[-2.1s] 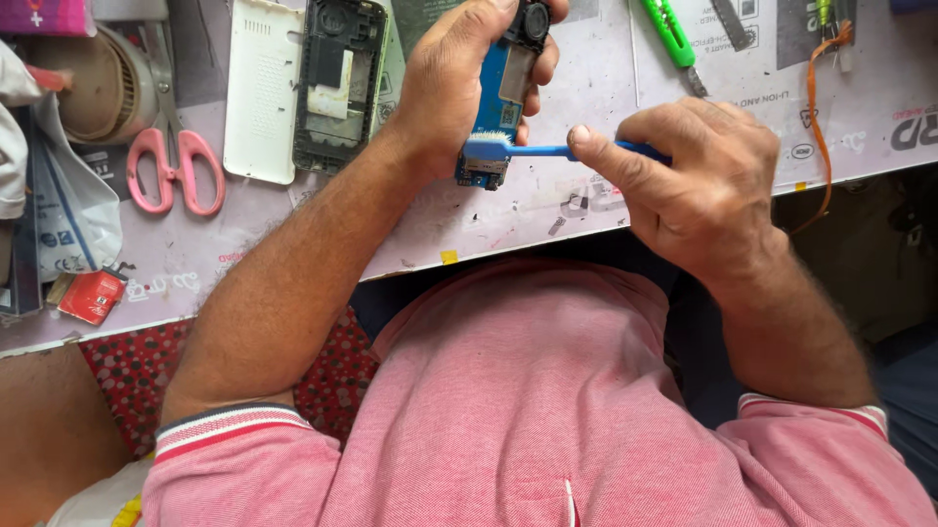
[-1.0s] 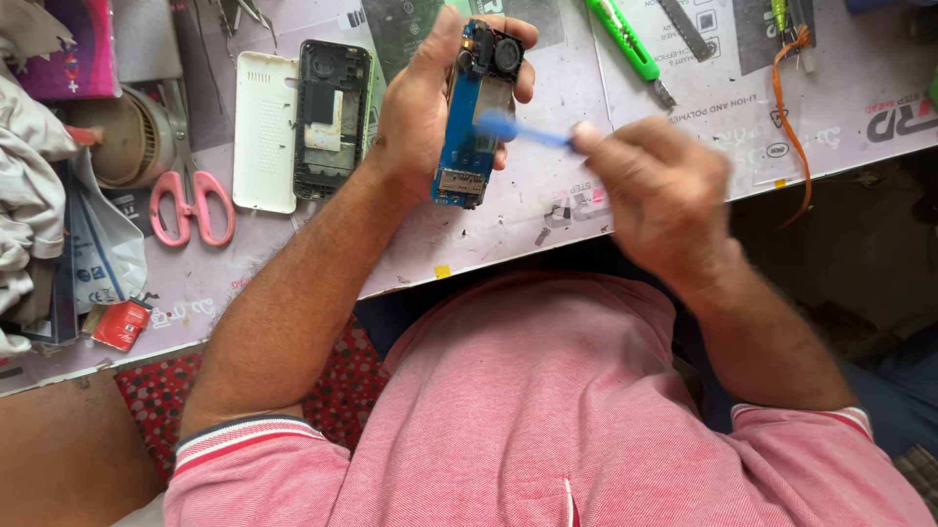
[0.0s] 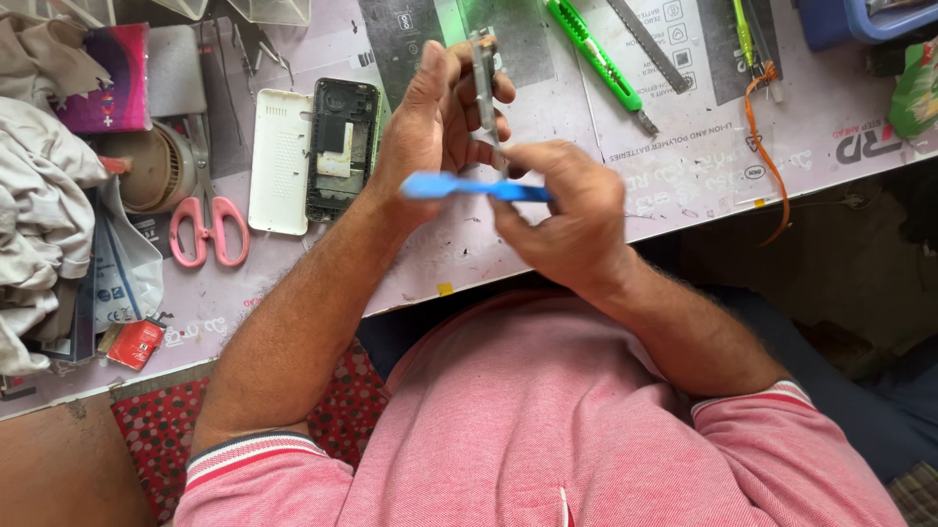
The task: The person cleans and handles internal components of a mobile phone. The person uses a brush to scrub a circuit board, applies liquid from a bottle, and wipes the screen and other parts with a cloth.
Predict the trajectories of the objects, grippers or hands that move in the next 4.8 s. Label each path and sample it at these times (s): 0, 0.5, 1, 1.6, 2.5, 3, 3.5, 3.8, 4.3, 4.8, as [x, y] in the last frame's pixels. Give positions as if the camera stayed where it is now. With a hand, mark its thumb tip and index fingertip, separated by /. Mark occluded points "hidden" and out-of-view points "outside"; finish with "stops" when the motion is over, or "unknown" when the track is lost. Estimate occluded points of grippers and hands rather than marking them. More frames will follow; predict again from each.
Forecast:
phone circuit board with screen: [488, 105] [499, 102] [472, 108] [469, 114] [490, 142] [501, 152] [493, 147] [494, 140] [492, 145] [494, 151]
blue toothbrush: [498, 190] [585, 106] [574, 140] [604, 114] [600, 135] stops
left hand: [430, 55]/[492, 46] [466, 81]/[492, 51] [448, 79]/[492, 62] [455, 88]/[487, 81] [491, 141]/[516, 103] [491, 110]/[526, 113] [476, 93]/[525, 121] [478, 85]/[523, 115] [472, 82]/[520, 118] [482, 127]/[521, 118]
right hand: [498, 187]/[510, 148] [526, 171]/[532, 138] [592, 151]/[590, 150] [605, 138]/[621, 128] unknown

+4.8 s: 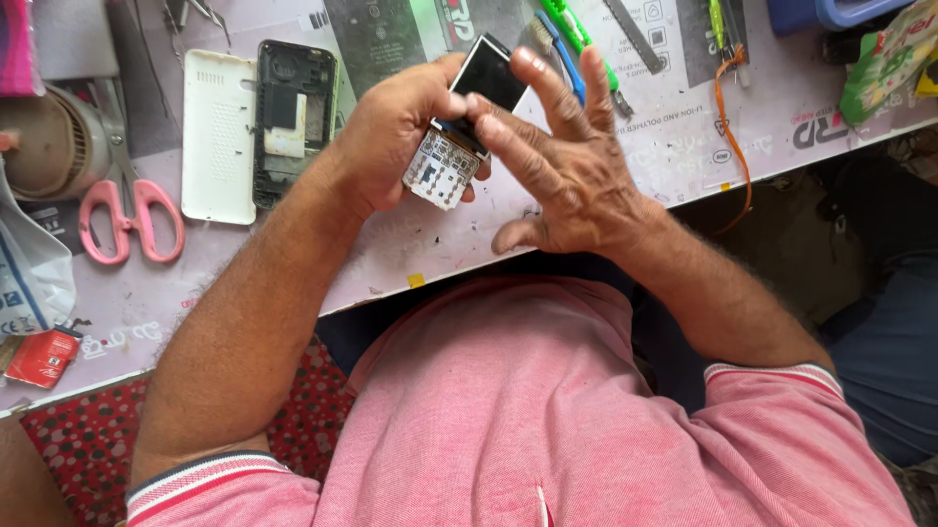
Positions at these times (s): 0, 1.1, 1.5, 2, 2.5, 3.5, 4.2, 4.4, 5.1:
left hand: [455, 95]/[497, 85] [459, 129]/[502, 101] [458, 121]/[497, 96] [455, 128]/[499, 104] [455, 127]/[498, 103] [453, 124]/[498, 92] [451, 125]/[493, 90] [449, 124]/[491, 93] [445, 121]/[489, 86]
right hand: [503, 249]/[495, 108] [489, 208]/[485, 112] [491, 197]/[491, 106] [479, 208]/[480, 114] [487, 207]/[482, 118] [476, 198]/[479, 86] [492, 165]/[502, 62] [489, 165]/[507, 68] [481, 194]/[493, 114]

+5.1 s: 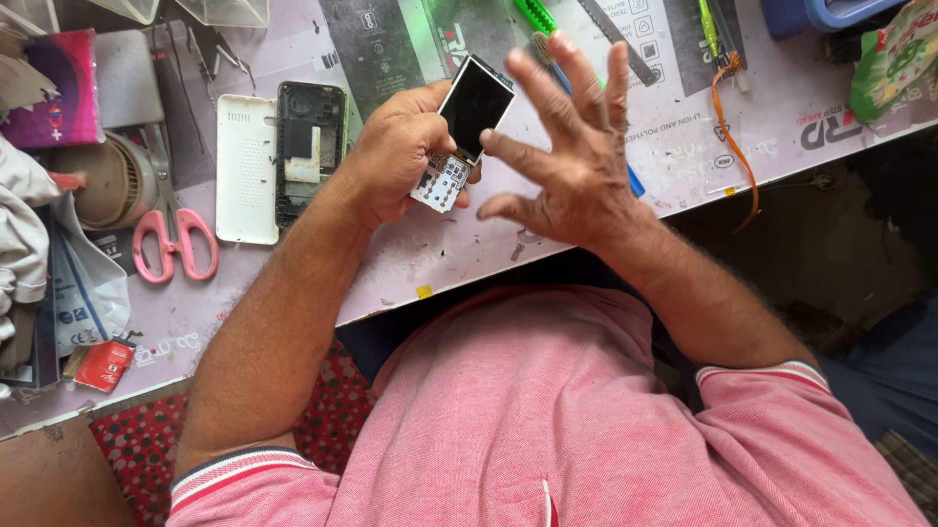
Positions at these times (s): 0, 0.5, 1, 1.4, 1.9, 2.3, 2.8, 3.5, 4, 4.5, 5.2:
phone circuit board with screen: [463, 133] [465, 126] [466, 132] [466, 129] [467, 128] [467, 129] [461, 127] [464, 131] [488, 109] [457, 128] [462, 132]
left hand: [447, 137]/[487, 103] [452, 108]/[490, 100] [416, 52]/[501, 102] [414, 55]/[486, 99] [413, 58]/[492, 95] [406, 57]/[476, 82] [409, 52]/[486, 88] [408, 58]/[495, 100] [457, 28]/[528, 95] [405, 50]/[475, 75] [413, 57]/[491, 103]
right hand: [482, 203]/[494, 129] [472, 219]/[462, 119] [461, 223]/[447, 119] [468, 208]/[458, 112] [468, 206]/[450, 95] [457, 216]/[444, 116] [458, 230]/[462, 147] [459, 195]/[449, 78] [489, 186]/[499, 102] [448, 204]/[448, 112] [463, 168]/[479, 65]

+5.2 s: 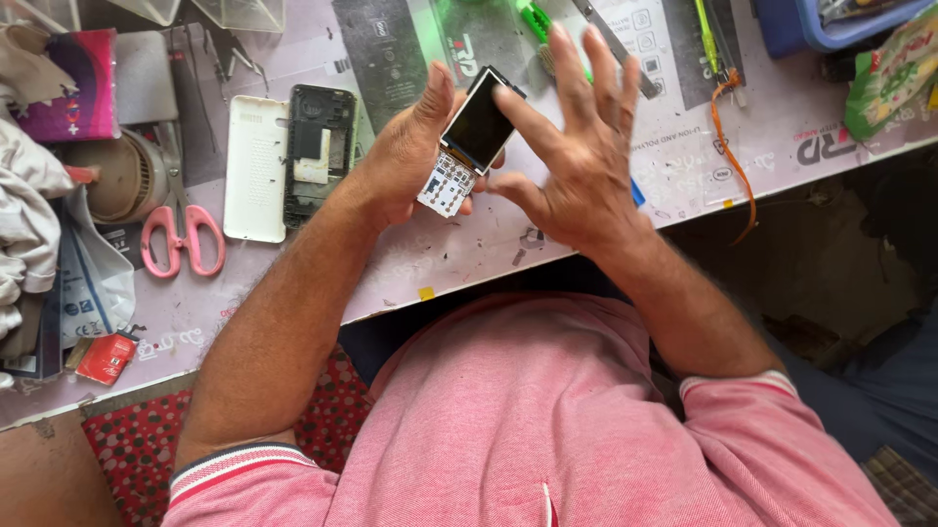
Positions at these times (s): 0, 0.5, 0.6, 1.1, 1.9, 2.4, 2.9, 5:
phone circuit board with screen: [472, 142] [469, 137] [473, 137] [474, 134] [475, 138] [460, 132] [465, 129] [430, 159]
white cloth: [31, 227] [31, 227] [31, 227] [31, 227] [31, 227] [31, 227] [31, 227] outside
left hand: [429, 69]/[499, 116] [427, 66]/[500, 112] [427, 65]/[498, 115] [434, 70]/[493, 114] [422, 71]/[506, 107] [412, 75]/[494, 122] [408, 66]/[489, 110] [15, 314]/outside
right hand: [472, 176]/[489, 79] [474, 219]/[484, 126] [474, 211]/[489, 121] [481, 221]/[488, 142] [464, 190]/[469, 73] [465, 152]/[450, 105] [497, 109]/[496, 101] [449, 166]/[454, 162]

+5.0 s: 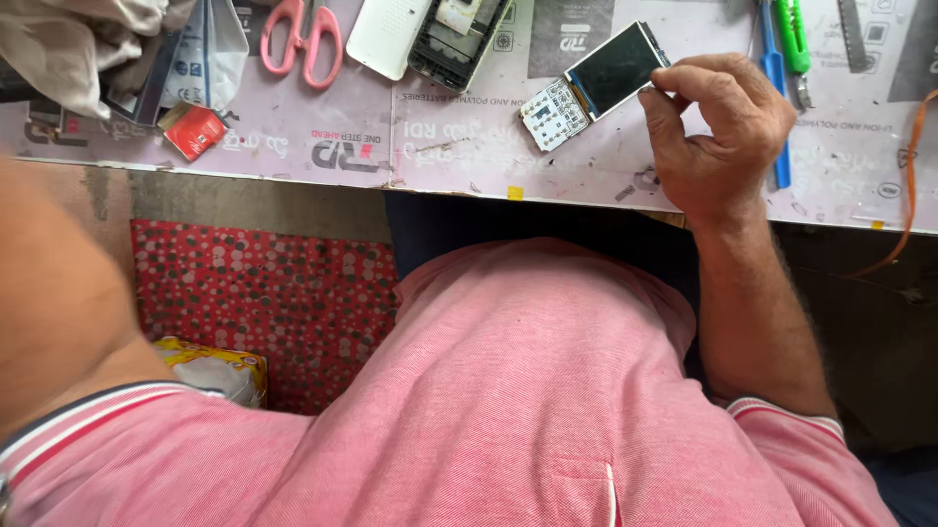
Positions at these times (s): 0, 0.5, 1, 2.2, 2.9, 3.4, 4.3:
phone circuit board with screen: [594, 86] [594, 86] [594, 86] [621, 90] [622, 93] [623, 88] [632, 80]
white cloth: [76, 41] [465, 130] [902, 230] [727, 150] [730, 145] [728, 152] [728, 159]

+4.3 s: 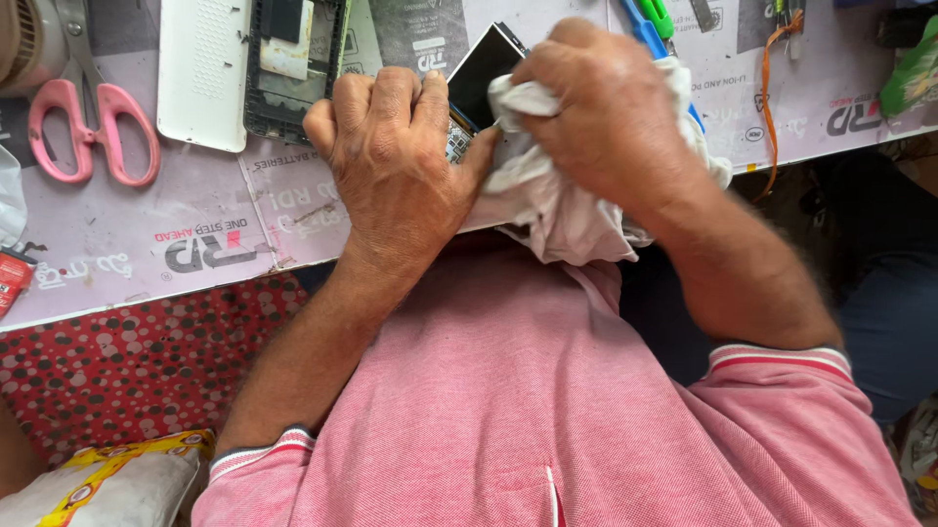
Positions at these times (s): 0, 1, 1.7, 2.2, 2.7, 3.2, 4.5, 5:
phone circuit board with screen: [472, 100] [469, 105] [468, 105] [468, 106] [464, 110] [460, 130] stops
white cloth: [594, 173] [588, 164] [589, 156] [580, 154] [580, 152] [594, 148] stops
left hand: [496, 136]/[434, 86] [492, 133]/[436, 89] [496, 135]/[439, 87] [490, 137]/[437, 86] [493, 134]/[436, 83] [474, 128]/[440, 79] [462, 129]/[436, 77] [481, 127]/[438, 79]
right hand: [505, 105]/[526, 85] [539, 51]/[548, 42] [461, 40]/[486, 26] [503, 3]/outside [468, 97]/[470, 77] [462, 104]/[469, 81] [466, 55]/[486, 45] [465, 68]/[476, 50]

